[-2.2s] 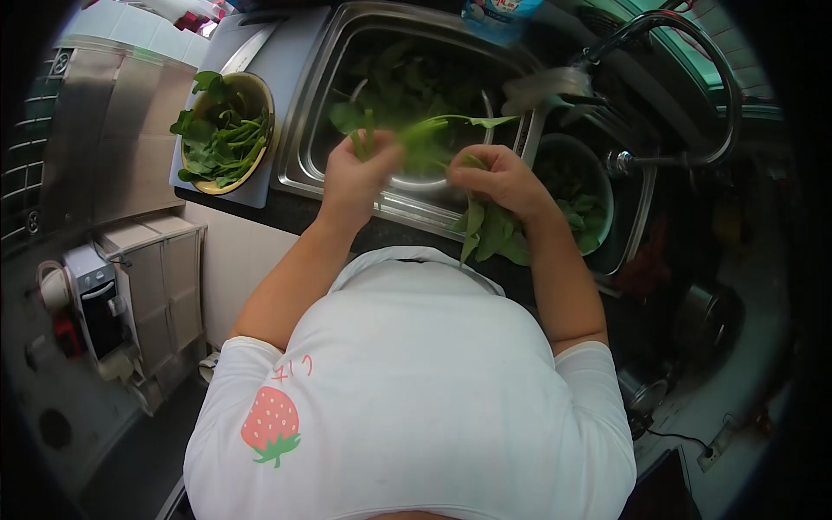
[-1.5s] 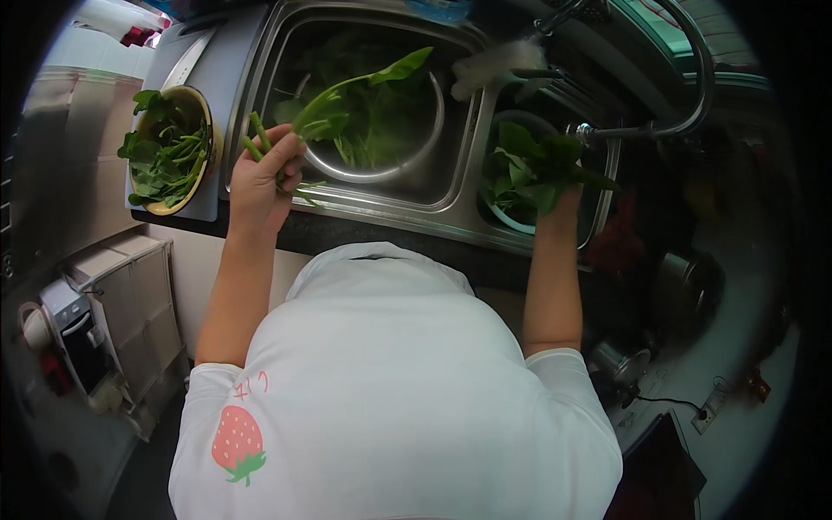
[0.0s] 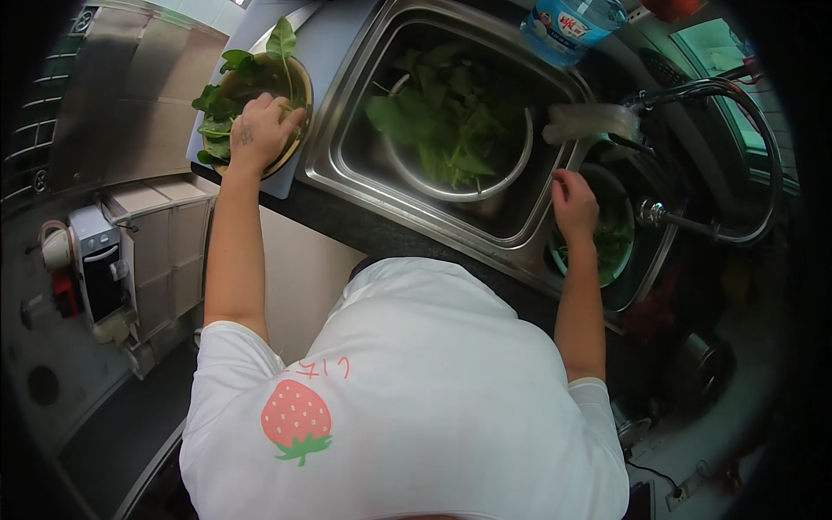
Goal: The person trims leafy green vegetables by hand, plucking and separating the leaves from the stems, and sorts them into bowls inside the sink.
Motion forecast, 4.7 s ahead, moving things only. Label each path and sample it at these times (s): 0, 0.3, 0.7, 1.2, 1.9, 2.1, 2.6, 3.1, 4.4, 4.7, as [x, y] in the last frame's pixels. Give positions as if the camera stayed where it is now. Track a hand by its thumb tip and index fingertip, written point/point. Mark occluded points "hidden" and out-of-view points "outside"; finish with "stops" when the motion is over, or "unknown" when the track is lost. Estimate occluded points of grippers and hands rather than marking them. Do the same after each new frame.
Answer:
green sprig with broad pale leaves: hidden [457, 128] [491, 121] [483, 128] [500, 138] [497, 143] [487, 142] [478, 159] hidden hidden
left hand: [300, 114]/[286, 108] [270, 135]/[267, 100] [417, 159]/[418, 151] [449, 169]/[450, 158] [459, 182]/[458, 167] [454, 193]/[459, 174] [450, 185]/[452, 174] [462, 195]/[461, 186] [266, 130]/[258, 118] [317, 123]/[314, 109]
right hand: [557, 181]/[556, 173] [454, 162]/[449, 154] [450, 187]/[448, 165] [512, 159]/[514, 152] [517, 189]/[516, 176] [500, 203]/[493, 190] [560, 166]/[557, 166] [489, 187]/[488, 187] [582, 213]/[589, 207] [464, 185]/[461, 177]

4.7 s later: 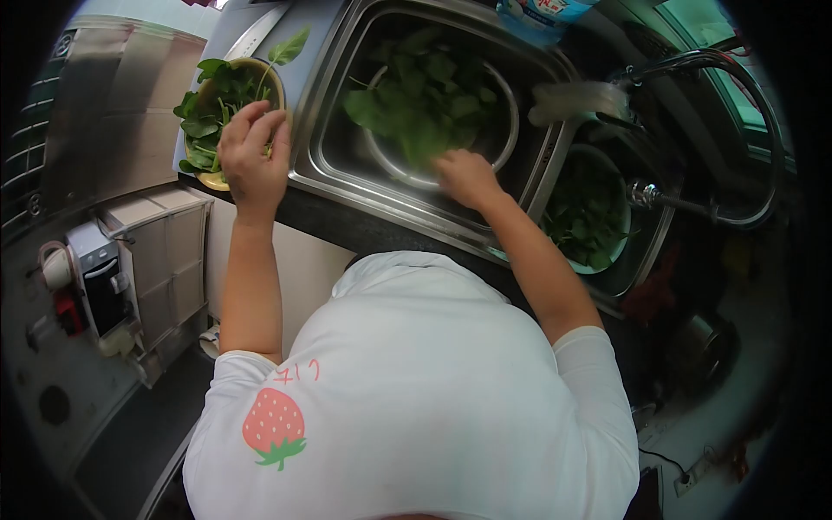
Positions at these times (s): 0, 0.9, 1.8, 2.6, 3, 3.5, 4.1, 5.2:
large green leaf with short stalk: hidden [523, 159] [489, 151] hidden hidden hidden hidden hidden
slender leafy green sprig: hidden hidden hidden [436, 129] [475, 138] [504, 158] [494, 153] [347, 152]
left hand: [285, 127]/[281, 115] [437, 154]/[441, 144] [456, 174]/[462, 144] [438, 163]/[433, 147] [402, 170]/[409, 155] [420, 196]/[429, 179] [416, 191]/[424, 176] [332, 124]/[344, 131]
right hand: [447, 175]/[443, 167] [567, 178]/[555, 182] [532, 181]/[535, 178] [545, 190]/[543, 176] [518, 153]/[517, 142] [499, 176]/[498, 172] [513, 180]/[515, 173] [461, 133]/[462, 133]

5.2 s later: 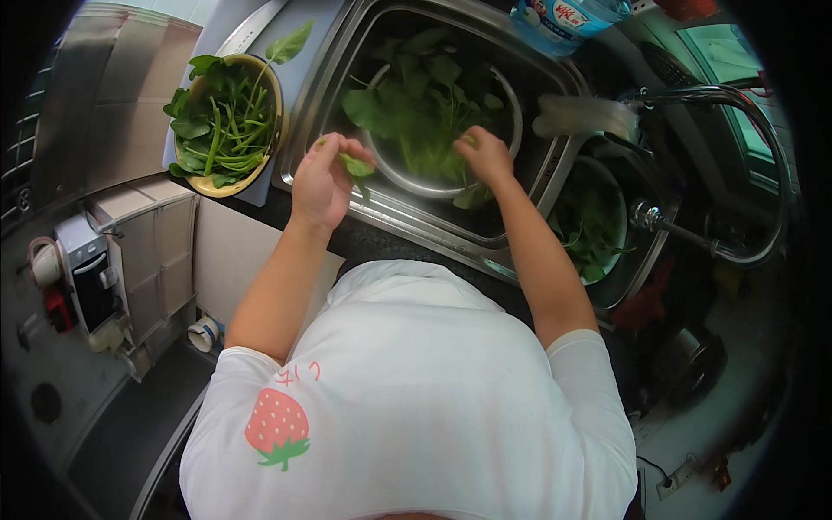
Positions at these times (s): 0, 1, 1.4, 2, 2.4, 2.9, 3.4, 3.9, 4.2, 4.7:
branched green sprig with thick stem: [458, 140] [450, 146] [447, 187] [441, 182] [432, 180] [433, 178] [448, 187] [446, 197] [447, 207] [365, 164]
bunch of dark green leaves: hidden hidden hidden [589, 177] [588, 185] [571, 206] hidden hidden hidden hidden
left hand: [333, 133]/[346, 141] [415, 174]/[413, 164] [427, 211]/[429, 205] [397, 184]/[395, 178] [392, 184]/[393, 177] [391, 187]/[391, 178] [409, 203]/[409, 190] [415, 195]/[414, 188] [433, 198]/[435, 194] [350, 139]/[368, 158]
right hand: [465, 141]/[466, 141] [544, 162]/[548, 145] [465, 180]/[464, 175] [630, 176]/[627, 178] [630, 177]/[624, 179] [654, 188]/[635, 203] [446, 218]/[453, 211] [515, 183]/[518, 173] [468, 223]/[475, 221] [609, 209]/[612, 207]

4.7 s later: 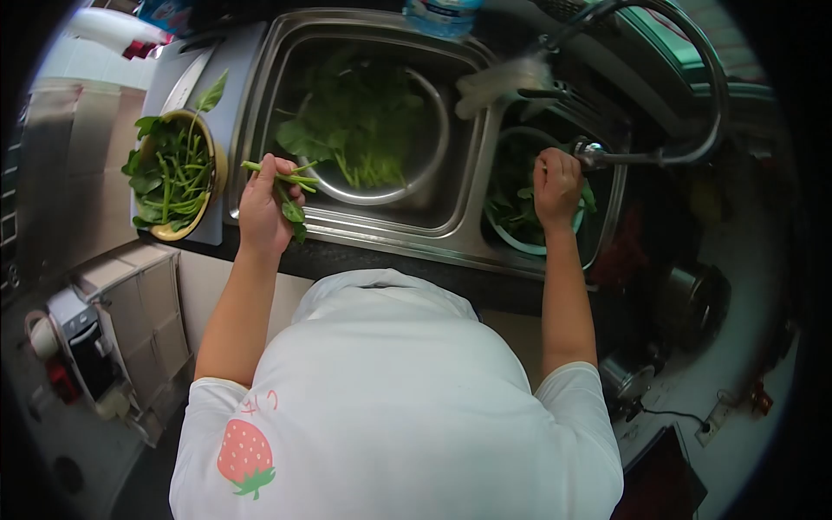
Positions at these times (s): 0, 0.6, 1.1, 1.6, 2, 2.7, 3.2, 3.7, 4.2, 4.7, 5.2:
branched green sprig with thick stem: [281, 177] [291, 196] hidden hidden hidden hidden hidden hidden hidden hidden hidden
small leafy green sprig: hidden [388, 157] [390, 146] [361, 127] [357, 152] [268, 191] hidden hidden hidden hidden hidden
long thin green sprig: hidden hidden hidden hidden hidden [364, 117] [340, 114] [347, 129] [335, 138] [348, 138] [235, 170]
left hand: [264, 159]/[282, 171] [304, 170]/[303, 169] [388, 172]/[386, 150] [340, 148]/[338, 140] [349, 163]/[350, 156] [252, 153]/[255, 163] [326, 160]/[326, 162] [323, 124]/[325, 121] [320, 128]/[318, 126] [331, 132]/[328, 139] [251, 153]/[259, 163]
right hand: [540, 160]/[543, 158] [393, 181]/[396, 165] [388, 179]/[386, 167] [420, 127]/[419, 117] [379, 152]/[382, 146] [373, 125]/[375, 119] [365, 135]/[366, 134] [389, 132]/[384, 136] [369, 152]/[365, 162] [404, 127]/[398, 137] [343, 166]/[357, 159]

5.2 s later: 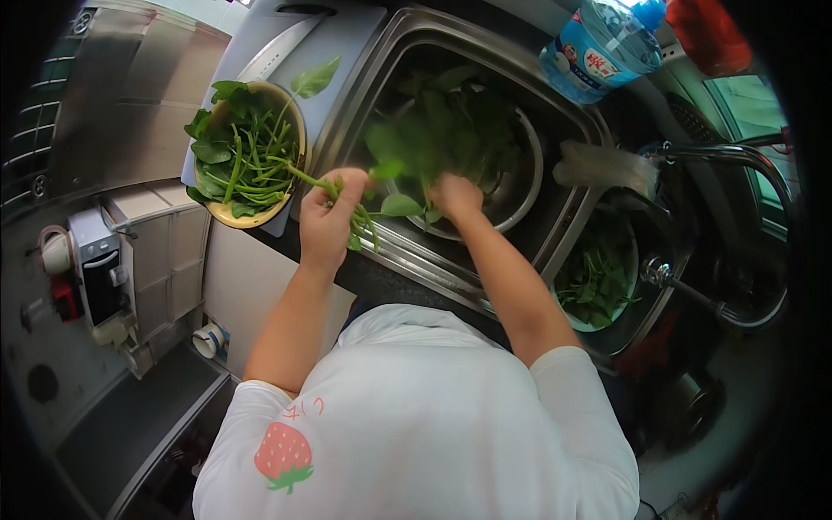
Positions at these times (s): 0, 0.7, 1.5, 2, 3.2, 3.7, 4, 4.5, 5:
bushy bunch of leafy green stems: [442, 162] [489, 172] [516, 224] [487, 234] [485, 248] [461, 200] [472, 227] [471, 223] [477, 239]
left hand: [357, 177]/[363, 190] [453, 219]/[448, 208] [436, 244]/[433, 232] [433, 236]/[432, 229] [441, 252]/[429, 235] [435, 232]/[427, 220] [450, 244]/[445, 229] [460, 244]/[459, 244] [477, 264]/[475, 263]
right hand: [430, 194]/[444, 190] [448, 264]/[458, 257] [549, 261]/[553, 247] [664, 232]/[653, 231] [499, 297]/[510, 292] [489, 320]/[494, 310] [546, 264]/[546, 251] [520, 235]/[523, 226] [516, 266]/[515, 263]

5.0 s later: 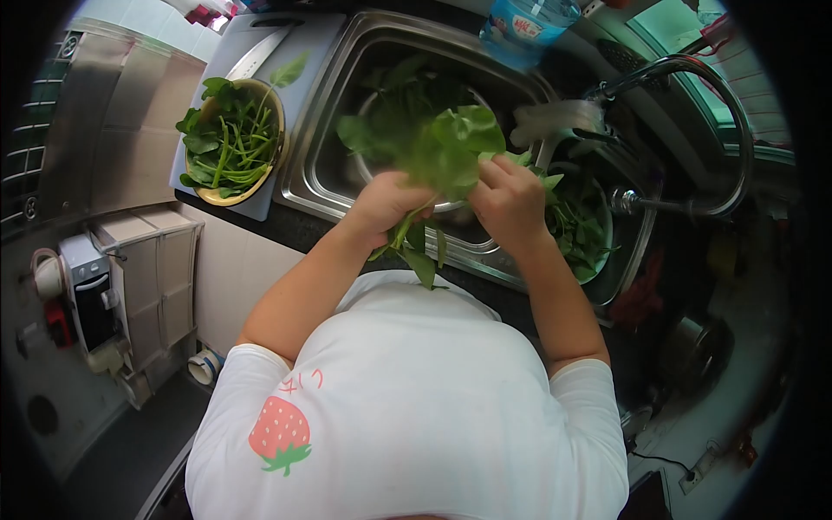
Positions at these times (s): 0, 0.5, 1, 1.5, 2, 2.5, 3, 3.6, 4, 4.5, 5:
bushy bunch of leafy green stems: [435, 169] [463, 202] [386, 182] [381, 184] [390, 193] [416, 194] [301, 141] [226, 145] stops
dark green leaf: hidden hidden hidden hidden [585, 208] [522, 200] hidden hidden hidden hidden hidden
green sprig with curved stalks: hidden hidden hidden hidden hidden hidden hidden hidden [434, 147] [459, 151] [457, 148]
left hand: [439, 192]/[438, 194] [469, 208]/[469, 205] [392, 180]/[392, 181] [386, 177]/[387, 178] [397, 187]/[397, 190] [419, 173]/[427, 187] [321, 133]/[314, 121] [247, 122]/[216, 114] [302, 129]/[295, 105] [432, 171]/[440, 174] [418, 173]/[425, 168]
right hand: [474, 188]/[472, 183] [495, 191]/[498, 184] [571, 210]/[579, 204] [555, 203]/[566, 193] [598, 221]/[597, 216] [551, 217]/[551, 209] [454, 220]/[452, 205] [478, 193]/[475, 187] [439, 174]/[429, 167] [445, 199]/[440, 181] [506, 166]/[510, 155]

